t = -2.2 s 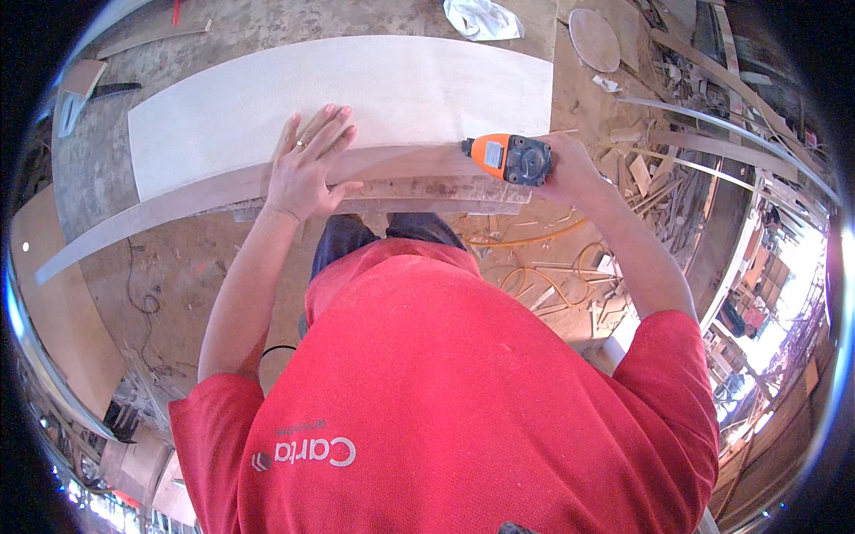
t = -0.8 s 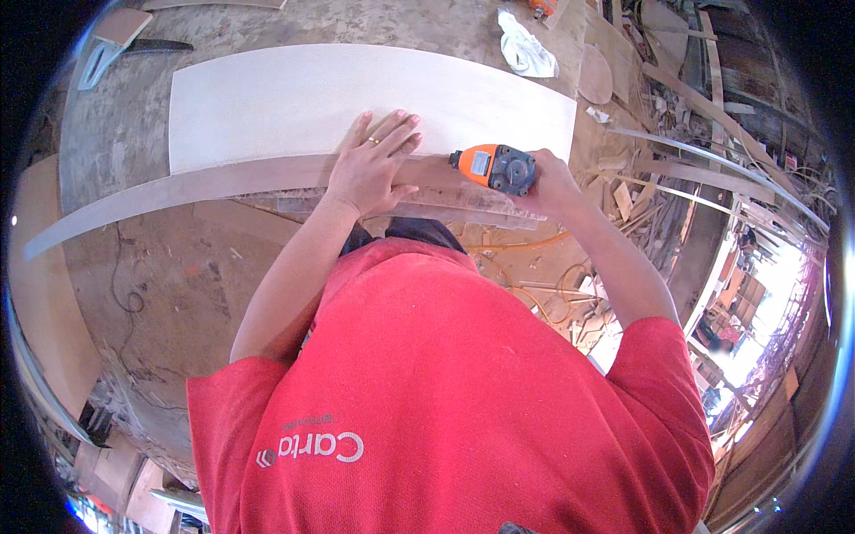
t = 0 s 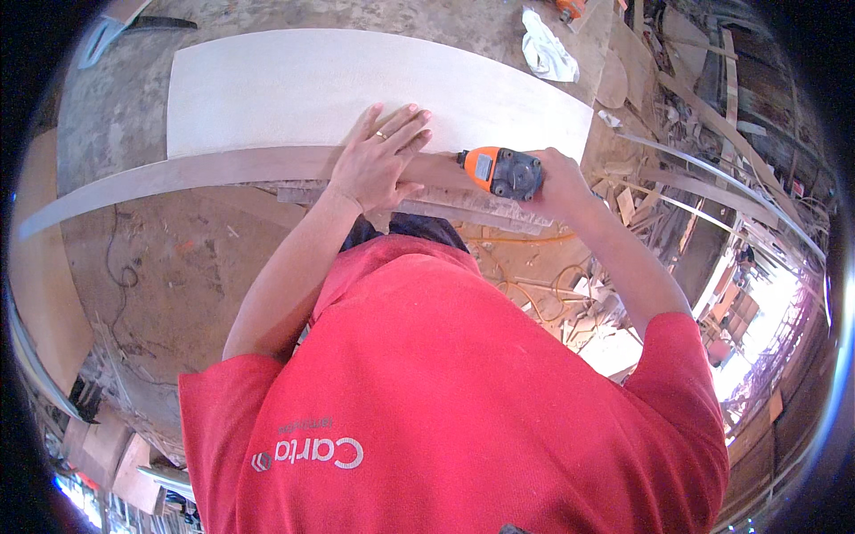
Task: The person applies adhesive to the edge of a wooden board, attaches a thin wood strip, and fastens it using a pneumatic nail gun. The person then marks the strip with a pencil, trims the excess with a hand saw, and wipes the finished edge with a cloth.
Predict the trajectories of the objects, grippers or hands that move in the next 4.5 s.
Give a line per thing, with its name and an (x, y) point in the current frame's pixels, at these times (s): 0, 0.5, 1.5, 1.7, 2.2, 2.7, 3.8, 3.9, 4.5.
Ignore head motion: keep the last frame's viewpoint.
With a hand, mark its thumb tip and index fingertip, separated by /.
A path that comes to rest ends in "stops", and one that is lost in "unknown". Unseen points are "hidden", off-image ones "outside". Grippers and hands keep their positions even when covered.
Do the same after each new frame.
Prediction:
orange pneumatic nail gun with hose: (502, 171) (564, 180) (419, 161) (413, 158) (412, 159) (410, 163) (298, 152) (250, 157) (227, 149)
long thin wood strip: (291, 163) (274, 160) (236, 162) (235, 164) (235, 163) (235, 165) (180, 170) stops
left hand: (418, 184)/(430, 133) (390, 190)/(392, 110) (254, 181)/(251, 110) (254, 181)/(250, 111) (253, 180)/(251, 109) (253, 181)/(252, 112) (188, 186)/(183, 107) (189, 185)/(185, 109) (193, 181)/(188, 107)
right hand: (523, 195)/(520, 165) (548, 200)/(560, 176) (433, 193)/(433, 167) (429, 187)/(428, 159) (432, 182)/(426, 156) (418, 188)/(416, 161) (309, 190)/(305, 159) (257, 191)/(255, 164) (234, 184)/(235, 160)

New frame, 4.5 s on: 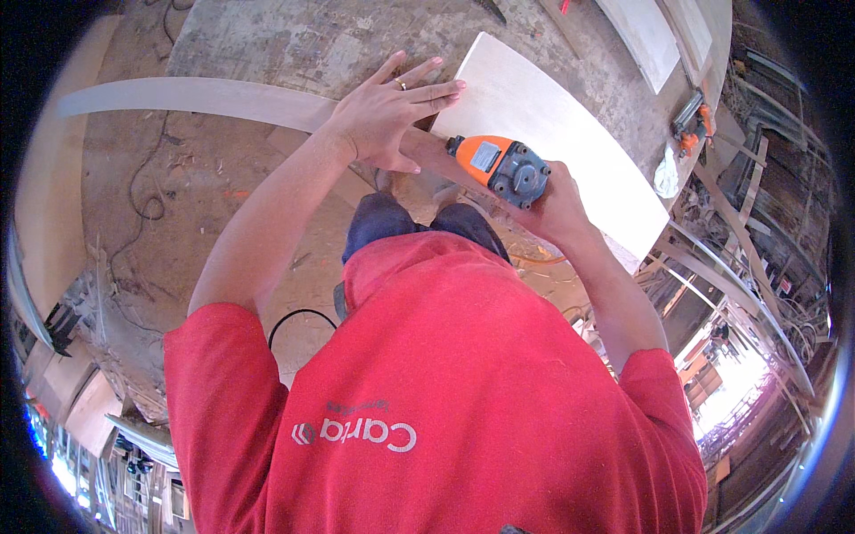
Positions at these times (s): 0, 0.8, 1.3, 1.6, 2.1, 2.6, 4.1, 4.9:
orange pneumatic nail gun with hose: (501, 167) (497, 163) (624, 214) (554, 197) (537, 184) (531, 185) (573, 207) (576, 214)
right hand: (499, 201)/(506, 181) (502, 199)/(511, 172) (605, 226)/(616, 210) (546, 223)/(556, 207) (531, 213)/(538, 192) (537, 215)/(538, 193) (574, 234)/(581, 215) (570, 241)/(584, 221)

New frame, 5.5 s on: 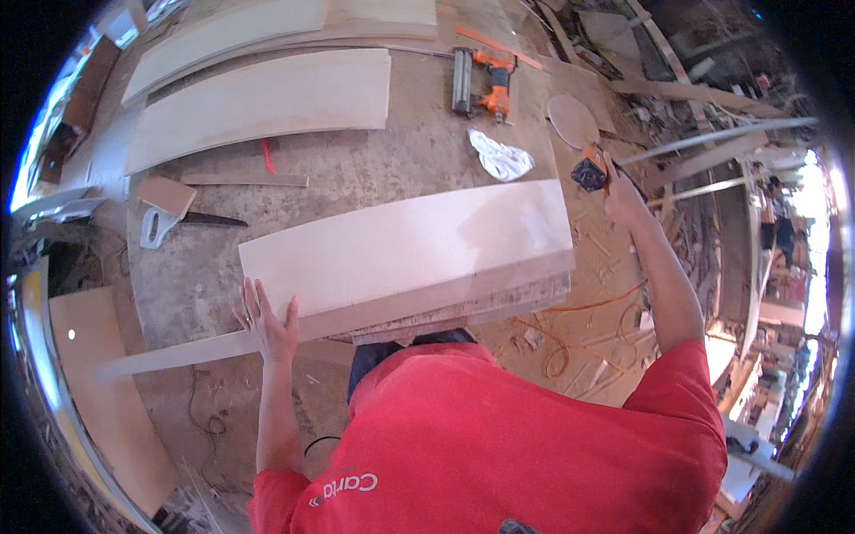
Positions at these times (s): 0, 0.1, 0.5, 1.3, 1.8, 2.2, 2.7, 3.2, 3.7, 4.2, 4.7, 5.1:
orange pneumatic nail gun with hose: (594, 171) (570, 127) (458, 87) (466, 90) stops
wide plywood board: (417, 243) (417, 243) (417, 243) (393, 251) (412, 270) (403, 282) (395, 274) (373, 267) (395, 297) (392, 292) (410, 289) (417, 295)
long thin wood strip: (321, 324) (317, 325) (294, 331) (306, 326) (316, 345) (323, 370) (278, 337) (264, 306) (268, 270) (294, 254) (339, 252) (339, 252)
left hand: (292, 301)/(256, 280) (289, 303)/(253, 286) (271, 308)/(234, 311) (291, 331)/(297, 323) (293, 340)/(296, 331) (271, 369)/(275, 358) (219, 353)/(237, 334) (175, 337)/(179, 304) (196, 274)/(200, 273) (217, 278)/(221, 285) (340, 246)/(317, 225) (467, 234)/(443, 201)
right hand: (603, 187)/(606, 149) (584, 148)/(581, 108) (463, 73)/(454, 59) (348, 237)/(351, 215) (444, 350)/(437, 312) (465, 344)/(454, 329) (468, 316)/(457, 304) (456, 289)/(456, 270) (444, 259)/(443, 244) (415, 245)/(411, 218) (465, 256)/(471, 238) (519, 118)/(518, 109)

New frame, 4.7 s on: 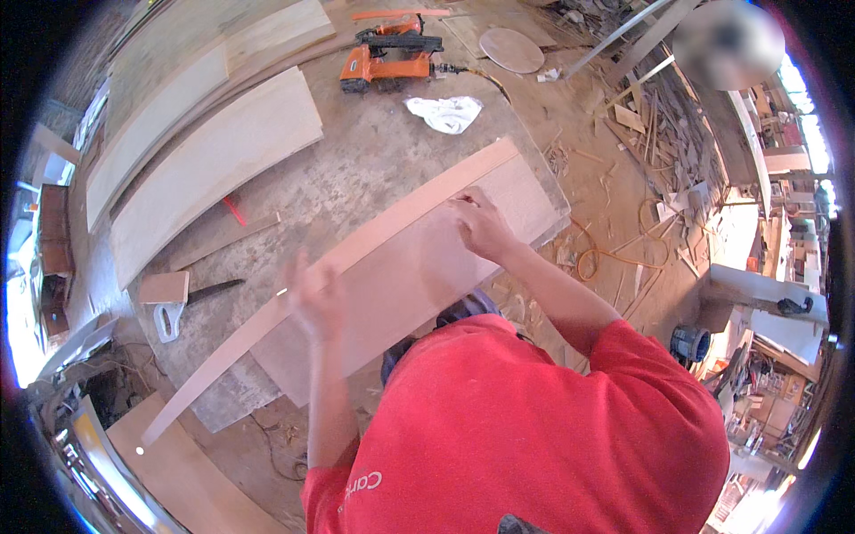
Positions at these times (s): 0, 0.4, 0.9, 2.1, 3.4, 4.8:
orange pneumatic nail gun with hose: (385, 68) (385, 68) (384, 86) (539, 150) (506, 175) (513, 187)
left hand: (330, 264)/(302, 255) (447, 200)/(410, 179) (443, 199)/(423, 186) (440, 199)/(424, 183) (385, 247)/(349, 232) (337, 278)/(297, 264)
right hand: (452, 222)/(450, 202) (444, 71)/(439, 63) (392, 72)/(382, 58) (550, 161)/(533, 152) (532, 184)/(516, 168) (525, 207)/(521, 186)

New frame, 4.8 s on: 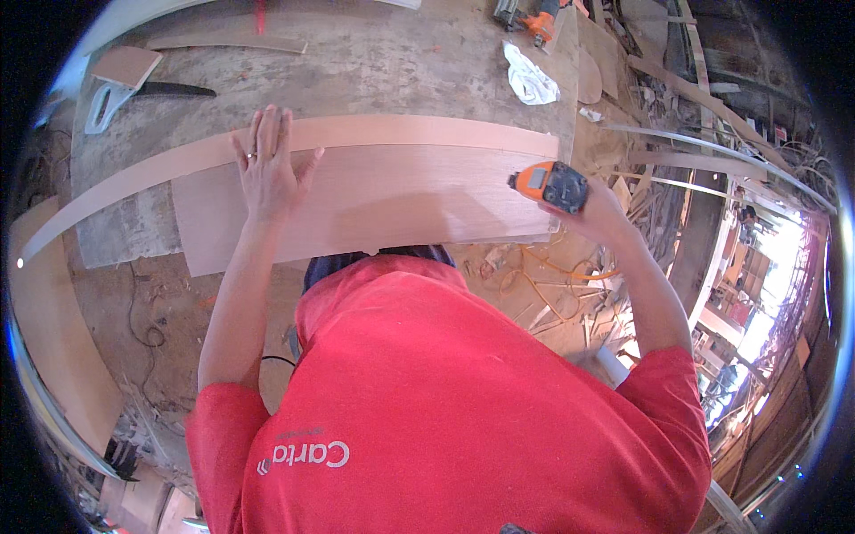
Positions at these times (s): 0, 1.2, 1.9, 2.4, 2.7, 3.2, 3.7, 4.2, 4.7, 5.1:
orange pneumatic nail gun with hose: (550, 184) (463, 146) (394, 152) (365, 143) (369, 142) (312, 147) (327, 144) (317, 131) (301, 181) (245, 155)
left hand: (319, 149)/(288, 109) (314, 149)/(294, 116) (242, 192)/(203, 135) (245, 196)/(206, 137) (243, 197)/(203, 140) (256, 191)/(228, 133) (295, 198)/(292, 129) (247, 201)/(234, 129) (198, 217)/(162, 150) (206, 211)/(174, 142)
right hand: (545, 207)/(553, 188) (475, 169)/(473, 146) (391, 185)/(406, 161) (364, 170)/(377, 151) (373, 167)/(380, 148) (328, 157)/(333, 154) (319, 169)/(332, 158) (299, 156)/(312, 142) (301, 200)/(321, 179) (243, 178)/(246, 159)

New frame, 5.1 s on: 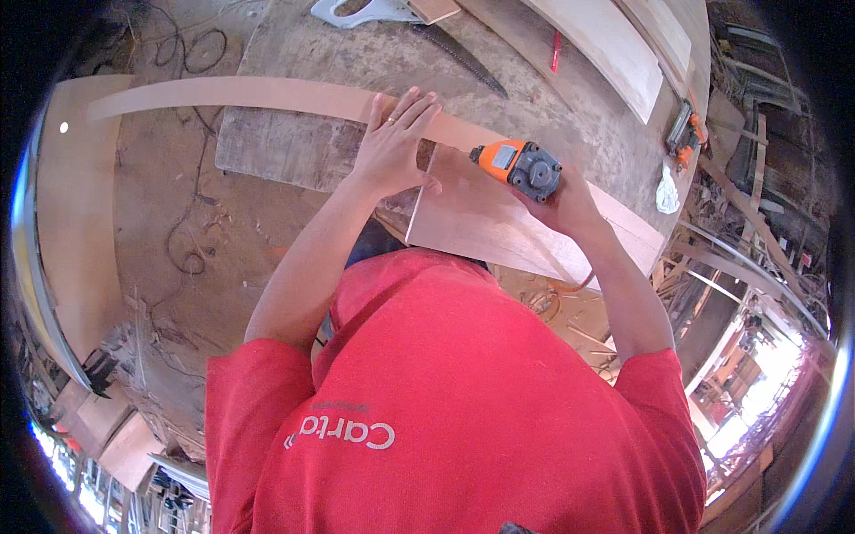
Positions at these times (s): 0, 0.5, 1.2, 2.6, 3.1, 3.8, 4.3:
orange pneumatic nail gun with hose: (520, 167) (509, 166) (524, 163) (550, 181) (545, 184) (607, 238) (648, 197)
right hand: (514, 185)/(514, 169) (511, 187)/(509, 171) (518, 186)/(523, 165) (549, 203)/(548, 188) (556, 206)/(555, 192) (607, 252)/(611, 241) (634, 214)/(641, 202)

